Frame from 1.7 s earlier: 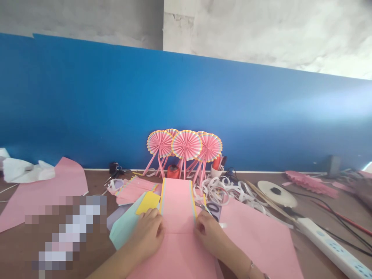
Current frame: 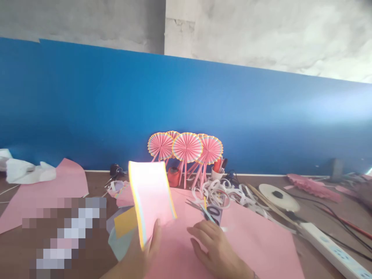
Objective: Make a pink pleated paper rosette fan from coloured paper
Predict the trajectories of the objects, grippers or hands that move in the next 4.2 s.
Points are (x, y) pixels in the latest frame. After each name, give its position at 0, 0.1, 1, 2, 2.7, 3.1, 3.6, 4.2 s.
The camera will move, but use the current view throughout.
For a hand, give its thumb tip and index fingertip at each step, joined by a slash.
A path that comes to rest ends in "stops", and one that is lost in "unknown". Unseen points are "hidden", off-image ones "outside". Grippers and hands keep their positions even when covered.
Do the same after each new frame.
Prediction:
pink paper sheet with yellow and blue edge strips: (152, 198) (154, 199) (173, 214) (173, 214) (173, 214) (172, 214) (173, 211) (179, 197)
right hand: (196, 238)/(186, 233) (199, 236)/(190, 232) (190, 242)/(190, 248) (194, 233)/(198, 239) (196, 234)/(198, 241) (188, 241)/(181, 243) (194, 241)/(188, 247) (195, 241)/(188, 241)

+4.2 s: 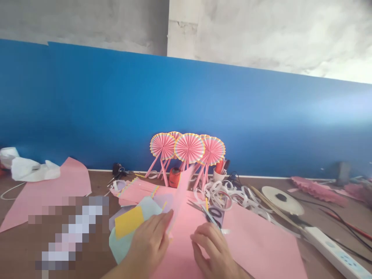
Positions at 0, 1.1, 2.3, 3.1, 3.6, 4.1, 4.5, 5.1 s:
pink paper sheet with yellow and blue edge strips: (181, 198) (172, 216) (175, 215) (176, 215) (176, 214) (170, 209) (178, 205) (174, 217)
left hand: (163, 227)/(171, 223) (161, 242)/(163, 250) (151, 230)/(147, 235) (154, 233)/(159, 233) (155, 240)/(158, 250) (173, 230)/(174, 244) (158, 227)/(169, 214) (160, 242)/(165, 252)
right hand: (197, 242)/(190, 242) (197, 247)/(193, 251) (200, 239)/(200, 244) (200, 241)/(193, 237) (196, 249)/(193, 254) (195, 238)/(185, 239) (196, 248)/(189, 244) (196, 242)/(194, 249)

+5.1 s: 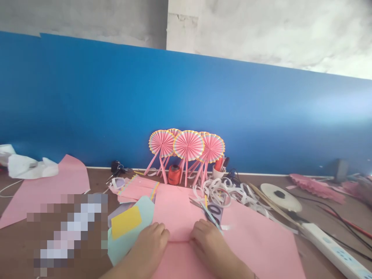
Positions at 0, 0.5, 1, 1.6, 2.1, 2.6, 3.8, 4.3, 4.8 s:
left hand: (159, 238)/(164, 247) (153, 231)/(149, 237) (153, 229)/(150, 236) (152, 229)/(153, 237) (160, 238)/(163, 248) (171, 227)/(169, 243) (163, 231)/(165, 241) (162, 229)/(163, 236) (159, 226)/(162, 233)
right hand: (195, 238)/(193, 244) (198, 232)/(200, 238) (197, 233)/(199, 237) (197, 234)/(198, 236) (193, 240)/(189, 246) (197, 230)/(187, 231) (197, 235)/(192, 239) (200, 232)/(196, 236) (198, 229)/(195, 231)

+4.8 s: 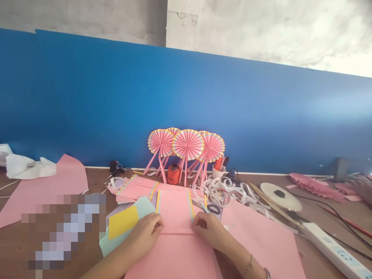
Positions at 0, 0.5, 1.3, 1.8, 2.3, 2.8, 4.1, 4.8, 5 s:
left hand: (158, 227)/(161, 233) (157, 227)/(159, 234) (157, 226)/(158, 234) (157, 227)/(161, 234) (165, 234)/(171, 236) (147, 222)/(154, 230) (160, 231)/(163, 240) (155, 224)/(159, 230) (154, 223)/(159, 229)
right hand: (197, 229)/(194, 231) (194, 231)/(193, 233) (195, 229)/(194, 233) (195, 229)/(193, 232) (192, 236)/(189, 242) (198, 231)/(189, 231) (193, 233)/(188, 240) (195, 227)/(190, 231) (196, 229)/(192, 232)

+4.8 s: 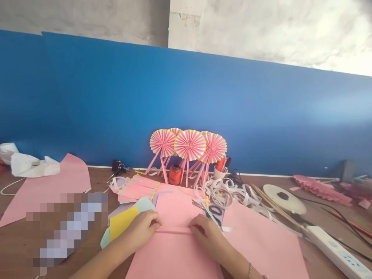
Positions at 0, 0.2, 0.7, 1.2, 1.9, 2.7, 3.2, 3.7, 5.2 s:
pink paper sheet with yellow and blue edge strips: (174, 213) (175, 213) (174, 214) (174, 213) (175, 207) (175, 203) (175, 218) stops
left hand: (156, 224)/(160, 230) (156, 224)/(161, 229) (154, 225)/(158, 232) (160, 230)/(174, 229) (147, 218)/(153, 227) (166, 220)/(176, 214) (162, 236)/(166, 246) (156, 227)/(160, 235) (157, 233)/(166, 242)
right hand: (196, 228)/(191, 232) (197, 230)/(193, 233) (197, 230)/(193, 233) (196, 230)/(186, 228) (199, 230)/(191, 232) (191, 236)/(183, 226) (196, 236)/(191, 238) (197, 227)/(197, 233) (195, 235)/(188, 241)

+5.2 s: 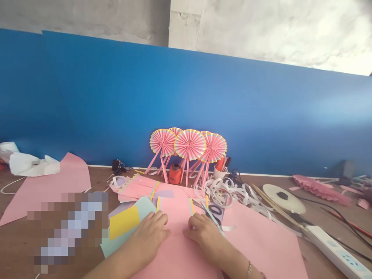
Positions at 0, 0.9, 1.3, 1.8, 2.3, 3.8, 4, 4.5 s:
pink paper sheet with yellow and blue edge strips: (174, 216) (167, 207) (175, 210) (174, 217) stops
left hand: (157, 232)/(166, 241) (168, 217)/(168, 224) (165, 220)/(169, 226) (165, 233)/(170, 243) (163, 225)/(167, 233) (161, 224)/(165, 231) (161, 224)/(165, 229) (159, 227)/(160, 239)
right hand: (195, 235)/(188, 240) (187, 240)/(176, 235) (192, 232)/(183, 227) (195, 236)/(188, 240) (196, 229)/(192, 235) (197, 228)/(193, 232) (197, 229)/(192, 231) (194, 236)/(187, 239)

